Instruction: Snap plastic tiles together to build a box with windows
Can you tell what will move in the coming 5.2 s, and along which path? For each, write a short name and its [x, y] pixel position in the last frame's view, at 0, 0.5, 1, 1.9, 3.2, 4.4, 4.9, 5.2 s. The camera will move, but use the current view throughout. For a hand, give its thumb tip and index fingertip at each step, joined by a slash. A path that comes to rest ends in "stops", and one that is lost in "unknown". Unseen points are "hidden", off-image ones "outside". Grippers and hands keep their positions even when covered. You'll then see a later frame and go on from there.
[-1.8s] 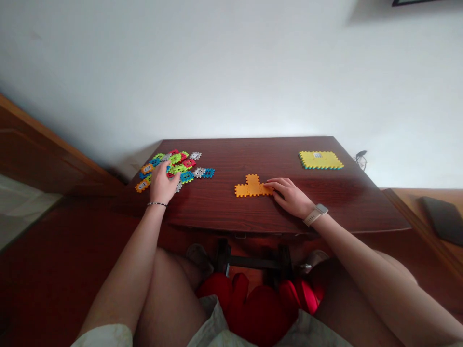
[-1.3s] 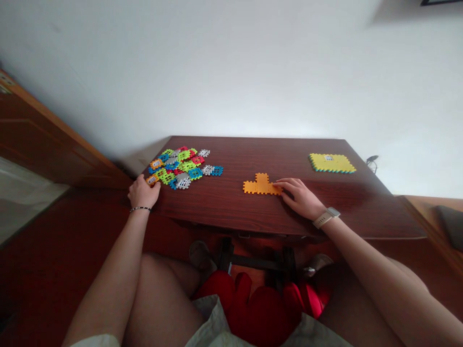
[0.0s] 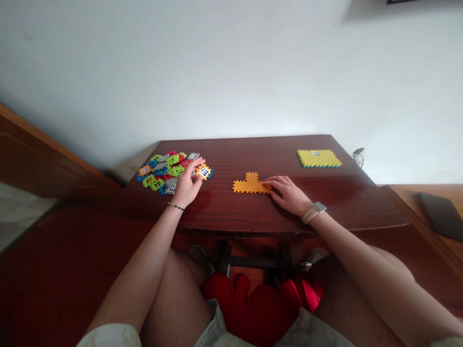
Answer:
orange tile with white window: [205, 172] [231, 173] [243, 172] [234, 170] [241, 178] stops
left hand: [201, 177]/[203, 159] [225, 174]/[228, 158] [239, 169]/[239, 159] [235, 161]/[240, 154] [239, 176]/[240, 172] [240, 182]/[239, 176] stops

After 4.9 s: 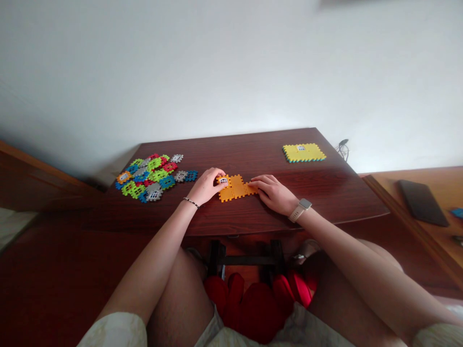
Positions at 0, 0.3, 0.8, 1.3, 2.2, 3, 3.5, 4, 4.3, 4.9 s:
left hand: [226, 184]/[226, 178] [227, 184]/[225, 179] [226, 184]/[224, 179] [226, 184]/[224, 180] [227, 183]/[231, 181] [235, 200]/[236, 181] [234, 198]/[236, 184] [223, 201]/[221, 178] [223, 201]/[224, 183] [223, 199]/[226, 189]

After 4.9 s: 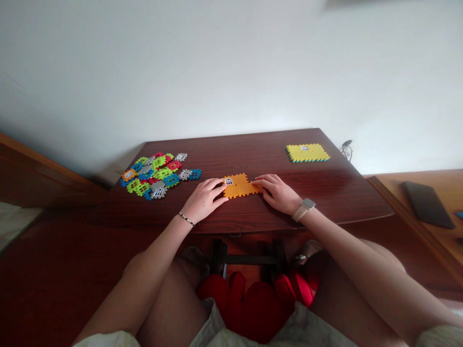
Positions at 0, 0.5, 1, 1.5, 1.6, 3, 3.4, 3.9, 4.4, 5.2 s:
left hand: [227, 198]/[229, 188] [227, 198]/[234, 190] [228, 195]/[232, 186] [229, 194]/[239, 188] [229, 195]/[237, 184] [230, 194]/[231, 179] [231, 194]/[236, 188] [233, 195]/[242, 192] [232, 199]/[242, 197] [145, 174]/[141, 171]

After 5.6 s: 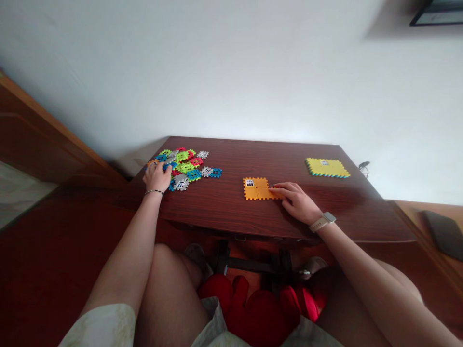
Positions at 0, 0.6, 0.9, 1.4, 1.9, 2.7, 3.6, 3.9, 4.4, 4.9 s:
orange interlocking tile panel: [262, 191] [262, 191] [262, 191] [262, 191] [262, 191] [263, 190] [276, 190] [276, 190] [271, 188] [269, 191]
orange tile with white window: [153, 164] [156, 162] [158, 161] [161, 159] [194, 161] [256, 175] [266, 174] [274, 179] [282, 177] [275, 181]
left hand: [170, 167]/[166, 164] [171, 168]/[169, 165] [169, 167]/[168, 163] [162, 163]/[160, 158] [198, 164]/[193, 157] [256, 176]/[251, 169] [262, 177]/[267, 167] [263, 185]/[277, 170] [269, 195]/[272, 172] [268, 203]/[271, 178]
right hand: [284, 198]/[268, 190] [283, 199]/[268, 190] [283, 199]/[268, 190] [283, 198]/[268, 190] [283, 197]/[268, 190] [281, 198]/[267, 191] [279, 188]/[273, 179] [274, 180]/[271, 173] [279, 174]/[277, 170] [274, 176]/[268, 174]

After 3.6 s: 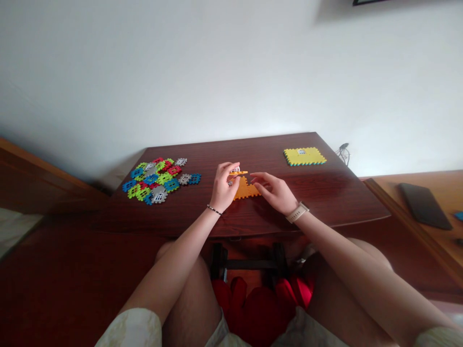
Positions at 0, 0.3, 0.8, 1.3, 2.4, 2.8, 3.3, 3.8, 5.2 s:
orange tile with white window: [238, 173] [246, 177] [257, 174] [252, 179] stops
left hand: [238, 177]/[241, 166] [240, 184]/[250, 168] [249, 194]/[247, 170] [251, 201]/[249, 176] [250, 199]/[247, 175] [250, 200]/[248, 176] [250, 199]/[250, 181] [251, 200]/[251, 182] [252, 199]/[255, 189]
right hand: [256, 185]/[249, 177] [248, 178]/[247, 171] [255, 170]/[254, 167] [252, 173]/[247, 172] [254, 200]/[247, 175] [256, 200]/[245, 174] [256, 201]/[247, 178] [256, 202]/[247, 181] [256, 202]/[248, 182]

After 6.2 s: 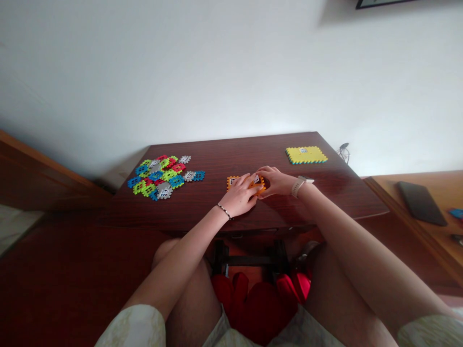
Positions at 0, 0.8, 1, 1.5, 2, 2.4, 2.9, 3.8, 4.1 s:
left hand: [256, 196]/[263, 189] [254, 199]/[251, 181] [258, 200]/[253, 178] [258, 199]/[254, 179] [259, 200]/[257, 190] [261, 198]/[260, 189] [261, 200]/[263, 188] [236, 196]/[231, 173] [235, 197]/[233, 173]

